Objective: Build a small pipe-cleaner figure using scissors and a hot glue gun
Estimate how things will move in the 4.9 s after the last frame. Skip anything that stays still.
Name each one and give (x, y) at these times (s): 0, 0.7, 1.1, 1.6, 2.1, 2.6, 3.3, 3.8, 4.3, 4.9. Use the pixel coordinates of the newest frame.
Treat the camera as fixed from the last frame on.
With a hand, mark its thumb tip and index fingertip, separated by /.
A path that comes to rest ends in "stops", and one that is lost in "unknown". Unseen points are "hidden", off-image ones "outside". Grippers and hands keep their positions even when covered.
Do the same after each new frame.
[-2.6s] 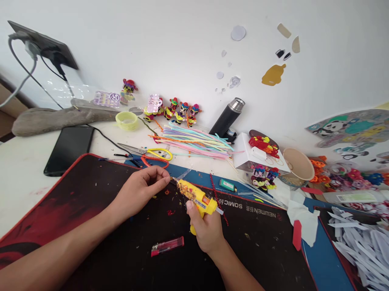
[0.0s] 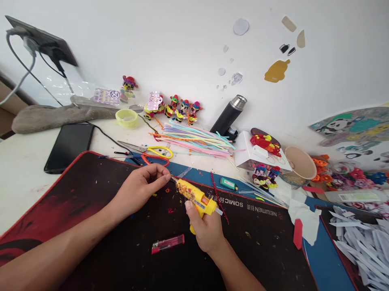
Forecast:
yellow hot glue gun: (197, 198) (198, 198) (199, 198) (202, 193) (216, 194) (212, 194) (195, 207) (195, 203) (197, 203) (199, 198)
tiny orange pipe-cleaner ring: (171, 177) (172, 177) (172, 177) (173, 180) (146, 174) (149, 187) (156, 200) (162, 208) (168, 211) (171, 210)
left hand: (173, 174)/(167, 180) (173, 174)/(168, 181) (174, 174)/(168, 181) (174, 177)/(168, 183) (147, 175)/(141, 177) (151, 187)/(143, 192) (156, 201)/(153, 202) (158, 209)/(157, 212) (166, 211)/(166, 212) (164, 213)/(167, 214)
right hand: (186, 201)/(184, 211) (187, 201)/(188, 215) (188, 200)/(190, 217) (193, 194)/(192, 208) (208, 189)/(199, 202) (204, 194)/(207, 197) (195, 218)/(196, 203) (200, 209)/(201, 201) (208, 208)/(204, 213) (209, 208)/(205, 213)

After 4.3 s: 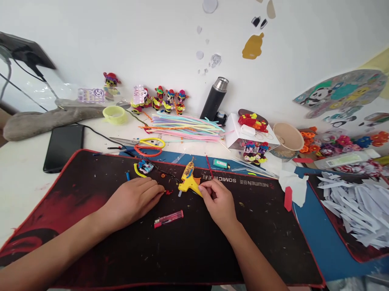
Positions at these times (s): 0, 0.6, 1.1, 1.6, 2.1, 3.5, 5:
tiny orange pipe-cleaner ring: (165, 192) (168, 191) (169, 192) (167, 190) (164, 186) (166, 190) (178, 162)
small red pipe-cleaner piece: (168, 192) (168, 192) (168, 192) (168, 192) (168, 192) (169, 192) (180, 165)
left hand: (162, 192)/(163, 194) (161, 194)/(165, 195) (160, 195)/(166, 195) (162, 193)/(163, 195) (156, 192)/(161, 189) (154, 197)/(165, 193) (178, 160)/(175, 167)
right hand: (202, 186)/(200, 191) (203, 186)/(200, 191) (203, 186)/(200, 191) (202, 189)/(199, 193) (176, 189)/(174, 190) (170, 189)/(169, 195) (184, 163)/(182, 168)

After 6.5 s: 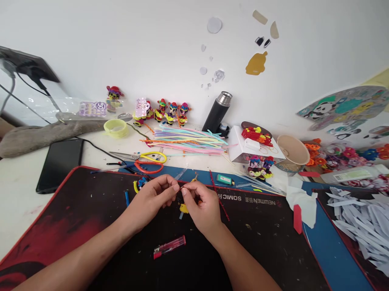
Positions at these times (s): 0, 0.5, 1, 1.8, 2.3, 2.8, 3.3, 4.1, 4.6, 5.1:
tiny orange pipe-cleaner ring: (181, 188) (182, 188) (182, 188) (181, 190) (181, 190) (180, 189) (181, 190) (177, 190) (178, 191) (164, 178)
small red pipe-cleaner piece: (181, 188) (183, 188) (183, 188) (182, 190) (181, 190) (181, 189) (182, 190) (179, 191) (180, 191) (164, 179)
left hand: (183, 184)/(177, 192) (185, 187)/(179, 190) (184, 187)/(180, 190) (184, 187)/(178, 193) (184, 186)/(177, 193) (182, 185)/(176, 191) (184, 188)/(178, 192) (179, 184)/(181, 188) (180, 188)/(179, 188) (164, 177)/(165, 173)
right hand: (185, 190)/(181, 195) (186, 188)/(183, 194) (186, 189)/(183, 195) (184, 190)/(181, 197) (184, 191)/(181, 197) (184, 190)/(182, 195) (185, 190)/(182, 196) (184, 191)/(182, 197) (183, 193)/(180, 198) (179, 215)/(175, 218)

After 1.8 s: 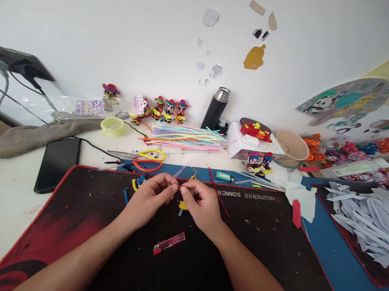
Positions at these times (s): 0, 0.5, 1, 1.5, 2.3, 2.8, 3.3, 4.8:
tiny orange pipe-cleaner ring: (179, 187) (179, 187) (178, 186) (179, 188) (175, 188) (176, 188) (162, 175) (136, 159)
small red pipe-cleaner piece: (180, 187) (179, 187) (179, 186) (180, 188) (177, 188) (178, 189) (162, 176) (137, 160)
left hand: (182, 184)/(177, 190) (182, 184)/(176, 190) (180, 182)/(175, 188) (182, 185)/(177, 189) (177, 181)/(179, 185) (177, 185)/(178, 185) (161, 174)/(162, 171) (136, 162)/(139, 158)
right hand: (183, 187)/(180, 194) (182, 188)/(179, 194) (183, 187)/(180, 192) (183, 187)/(181, 193) (182, 188)/(180, 195) (182, 190)/(178, 195) (178, 212)/(174, 215) (170, 205)/(168, 207)

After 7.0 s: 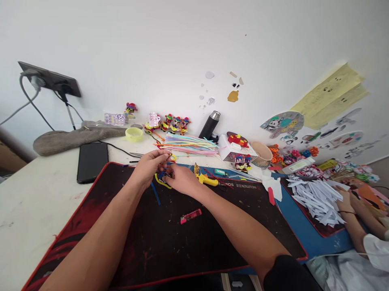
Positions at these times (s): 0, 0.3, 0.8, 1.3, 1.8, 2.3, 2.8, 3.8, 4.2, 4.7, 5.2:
yellow hot glue gun: (202, 177) (202, 177) (202, 177) (202, 177) (202, 177) (202, 177) (202, 177) (200, 178) (202, 174) (216, 168) (209, 169)
tiny orange pipe-cleaner ring: (170, 154) (170, 154) (170, 155) (170, 155) (169, 154) (172, 157) (173, 160) (177, 162) (178, 163) (179, 164) (182, 165)
small red pipe-cleaner piece: (171, 155) (170, 155) (171, 156) (170, 155) (170, 154) (172, 158) (173, 161) (177, 163) (178, 163) (180, 165) (182, 165)
blue pipe-cleaner figure head: (163, 175) (163, 175) (162, 180) (162, 180) (170, 187) (178, 200) stops
left hand: (172, 155)/(170, 155) (172, 155)/(170, 155) (173, 155)/(170, 155) (172, 154)/(169, 155) (171, 154)/(170, 152) (174, 157)/(173, 155) (177, 159)/(174, 157) (179, 162)/(177, 160) (180, 164)/(177, 161) (182, 166)/(178, 163) (185, 165)/(180, 164)
right hand: (163, 178)/(167, 174) (165, 177)/(169, 176) (164, 183)/(170, 178) (158, 184)/(164, 177) (172, 188)/(173, 189) (183, 197)/(184, 201) (197, 187)/(196, 187) (204, 184)/(202, 176) (206, 179)/(204, 174) (218, 171)/(214, 176) (206, 171)/(199, 180)

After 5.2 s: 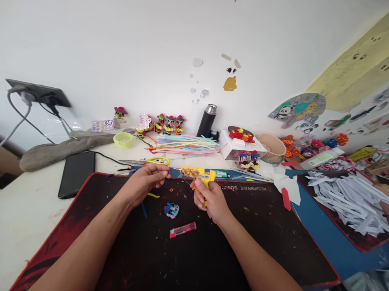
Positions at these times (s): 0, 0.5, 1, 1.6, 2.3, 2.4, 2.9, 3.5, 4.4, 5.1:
right hand: (196, 179)/(191, 188) (193, 181)/(192, 194) (194, 181)/(193, 194) (193, 181)/(194, 194) (193, 181)/(195, 195) (193, 181)/(195, 195) (193, 181)/(196, 196) (192, 182)/(196, 197) stops

